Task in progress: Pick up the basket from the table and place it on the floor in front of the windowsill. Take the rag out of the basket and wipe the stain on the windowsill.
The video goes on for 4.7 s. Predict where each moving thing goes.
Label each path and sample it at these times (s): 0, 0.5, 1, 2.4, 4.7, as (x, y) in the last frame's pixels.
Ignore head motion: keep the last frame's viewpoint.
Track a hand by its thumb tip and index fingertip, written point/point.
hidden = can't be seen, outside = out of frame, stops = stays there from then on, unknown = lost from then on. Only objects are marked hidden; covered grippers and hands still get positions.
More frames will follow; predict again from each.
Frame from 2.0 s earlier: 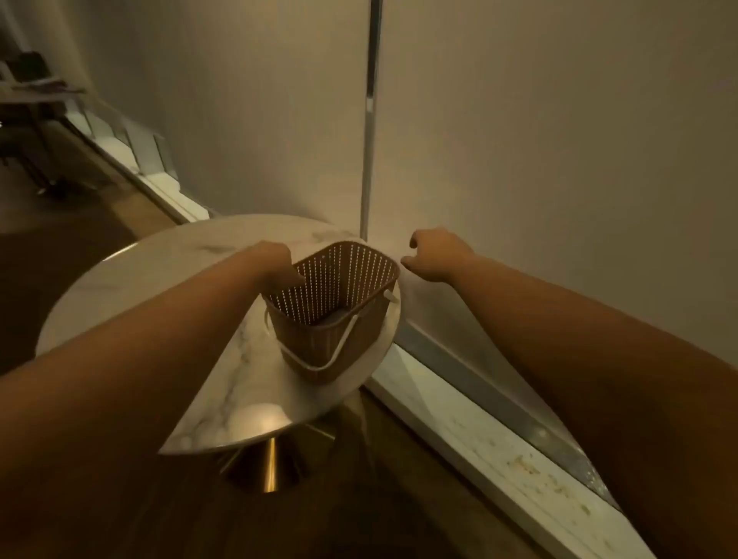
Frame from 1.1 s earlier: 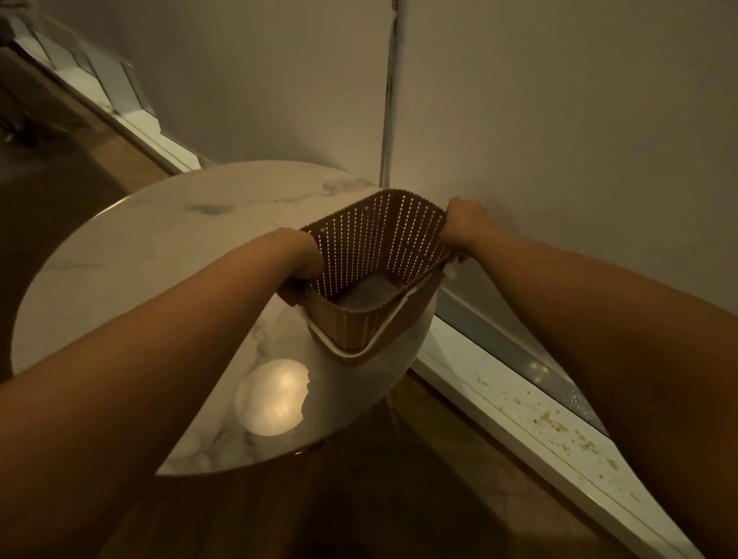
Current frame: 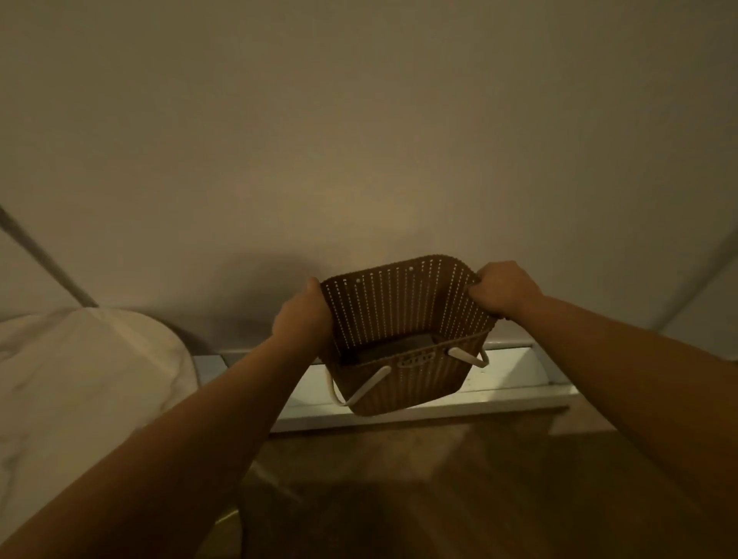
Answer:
brown plastic basket with white handles: (404, 334) (449, 390) (424, 426) (484, 433) (501, 443)
gray cloth rag: (394, 348) (394, 348) (394, 348) (394, 348) (475, 440)
left hand: (322, 302)/(318, 294) (380, 367)/(374, 365) (373, 409)/(368, 405) (450, 410)/(447, 408) (464, 436)/(457, 430)
right hand: (471, 287)/(483, 302) (519, 363)/(528, 377) (474, 407)/(478, 418) (522, 422)/(522, 423) (482, 440)/(483, 438)

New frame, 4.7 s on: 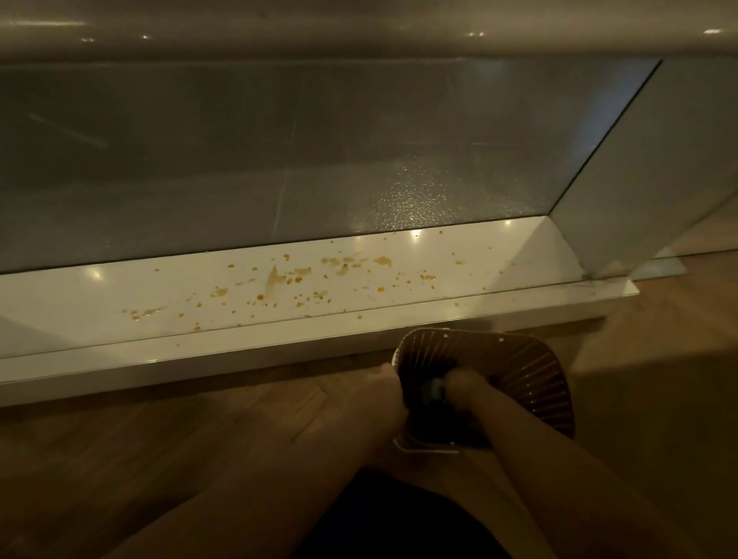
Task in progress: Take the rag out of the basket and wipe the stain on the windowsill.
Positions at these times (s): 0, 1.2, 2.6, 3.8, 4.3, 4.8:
brown plastic basket with white handles: (484, 392) (440, 363) stops
gray cloth rag: (435, 392) (399, 314) (105, 314) (161, 286) (106, 302) (118, 297)
left hand: (408, 401)/(395, 383) (410, 326)/(420, 292) (123, 303)/(114, 290) (132, 271)/(151, 272) (79, 293)/(90, 295) (123, 275)/(133, 283)
right hand: (448, 394)/(449, 386) (403, 325)/(396, 308) (297, 333)/(297, 323) (304, 334)/(306, 329) (304, 336)/(305, 329) (310, 335)/(310, 331)

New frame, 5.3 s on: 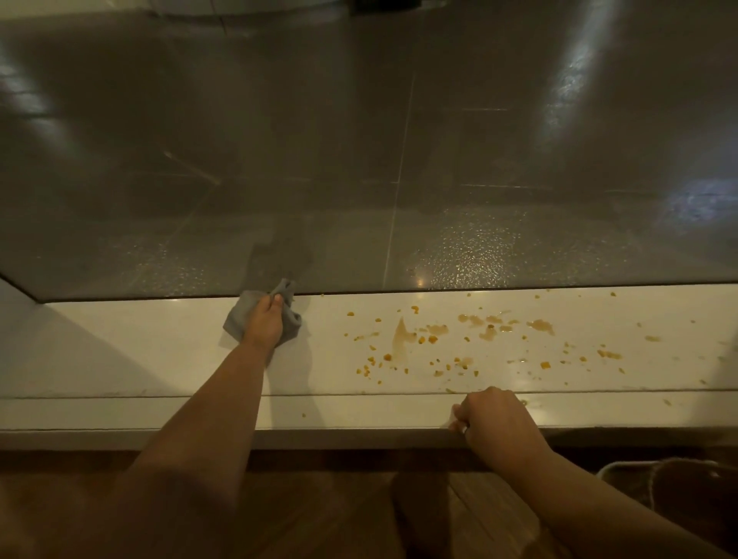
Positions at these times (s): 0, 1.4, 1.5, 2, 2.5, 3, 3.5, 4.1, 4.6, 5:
gray cloth rag: (263, 315) (244, 347) (218, 351) (217, 396) (281, 390) (338, 385) (382, 381) (440, 392) (420, 341) (405, 289)
left hand: (276, 296)/(282, 298) (230, 318)/(246, 321) (204, 335)/(220, 333) (247, 380)/(243, 369) (306, 374)/(298, 359) (356, 363)/(349, 368) (381, 360)/(389, 366) (425, 359)/(431, 370) (315, 358)/(309, 343) (331, 399)/(294, 365)
right hand: (462, 421)/(454, 414) (460, 419)/(458, 414) (459, 421)/(456, 414) (462, 421)/(460, 417) (464, 421)/(458, 417) (466, 428)/(459, 420) (461, 427)/(456, 406) (432, 392)/(406, 394) (434, 324)/(399, 317) (413, 302)/(396, 267)

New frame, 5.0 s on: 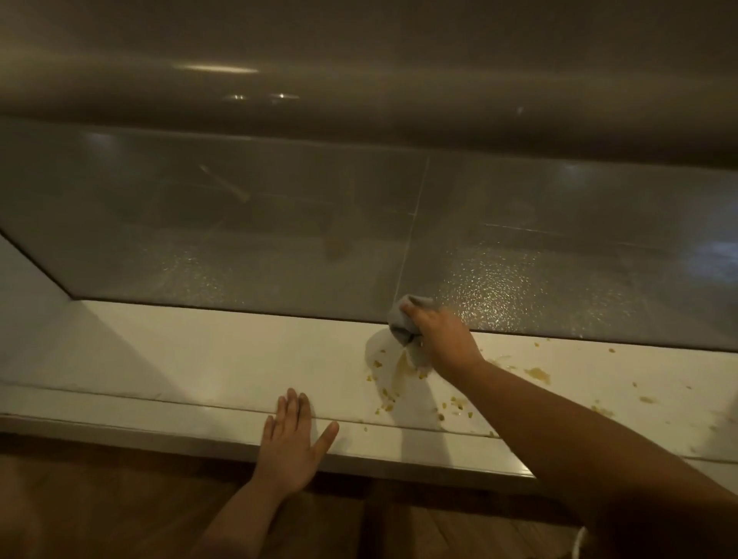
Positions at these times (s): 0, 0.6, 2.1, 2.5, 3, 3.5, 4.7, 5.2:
gray cloth rag: (411, 326) (387, 339) (335, 414) (339, 420) (343, 416) (435, 406) (375, 390) (447, 404)
left hand: (331, 427)/(299, 387) (323, 426)/(301, 389) (296, 413)/(287, 379) (294, 396)/(294, 386) (295, 405)/(287, 388) (298, 405)/(296, 389) (298, 416)/(296, 386) (299, 405)/(296, 389)
right hand: (417, 340)/(404, 304) (383, 341)/(387, 344) (317, 427)/(311, 387) (304, 421)/(311, 400) (317, 431)/(325, 384) (424, 423)/(420, 372) (349, 410)/(349, 362) (443, 421)/(420, 375)

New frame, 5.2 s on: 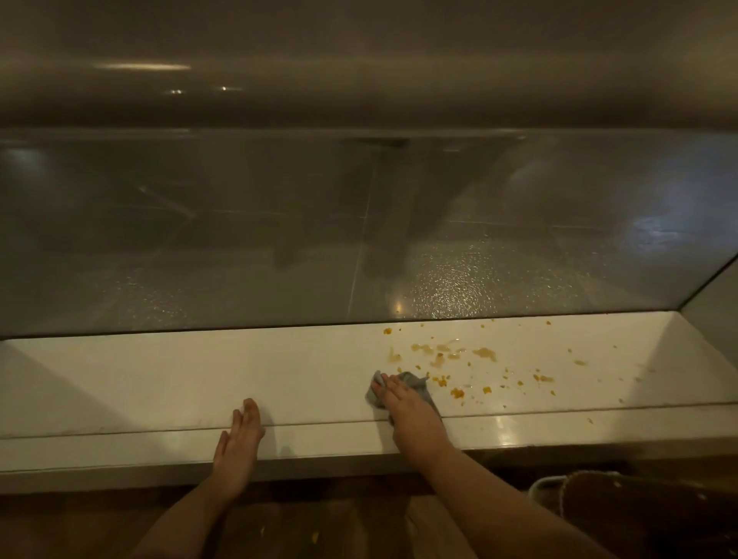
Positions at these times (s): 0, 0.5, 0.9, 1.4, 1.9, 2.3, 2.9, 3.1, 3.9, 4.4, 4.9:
gray cloth rag: (402, 394) (385, 429) (397, 406) (331, 332) (352, 351) (403, 341) (483, 365) (471, 361) (356, 348) (467, 347) (502, 372)
left hand: (255, 416)/(252, 402) (390, 445)/(361, 366) (390, 402)/(397, 385) (345, 356)/(320, 361) (371, 345)/(356, 333) (409, 337)/(424, 331) (470, 365)/(500, 355) (456, 354)/(477, 339) (375, 333)/(380, 339) (464, 348)/(492, 340) (496, 358)/(507, 349)
right hand: (400, 411)/(374, 370) (379, 422)/(373, 398) (382, 390)/(383, 375) (543, 419)/(529, 412) (591, 411)/(567, 400) (607, 433)/(587, 414) (615, 429)/(595, 432) (612, 427)/(595, 430) (610, 425)/(588, 420) (606, 425)/(589, 425) (602, 427)/(590, 417)

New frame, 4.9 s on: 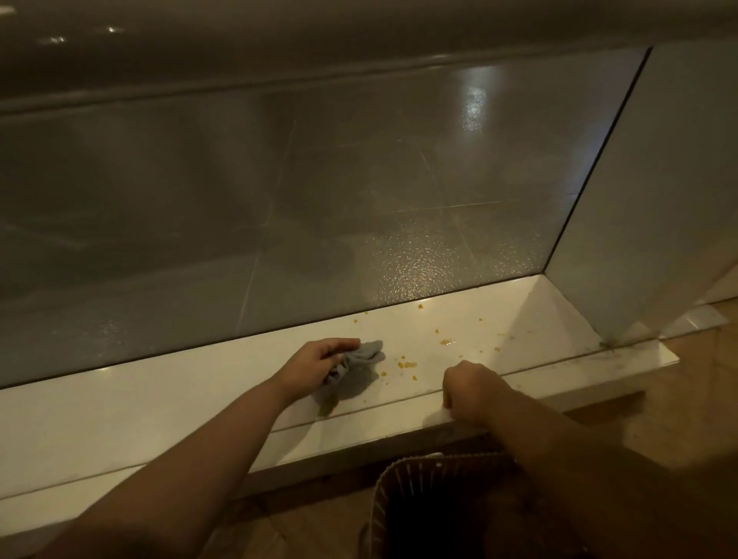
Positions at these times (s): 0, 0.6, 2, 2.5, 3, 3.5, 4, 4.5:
gray cloth rag: (352, 368) (383, 379) (486, 341) (420, 374) (484, 323) (515, 336) (440, 333) (378, 349)
left hand: (342, 355)/(359, 342) (387, 358)/(387, 315) (252, 409)/(230, 384) (249, 413)/(228, 385) (250, 412)/(229, 384) (249, 412)/(232, 384) stops
right hand: (448, 405)/(443, 396) (372, 380)/(367, 341) (476, 357)/(467, 327) (403, 388)/(402, 349) (491, 333)/(481, 313) (504, 352)/(501, 325) (432, 344)/(424, 315) (389, 353)/(376, 338)

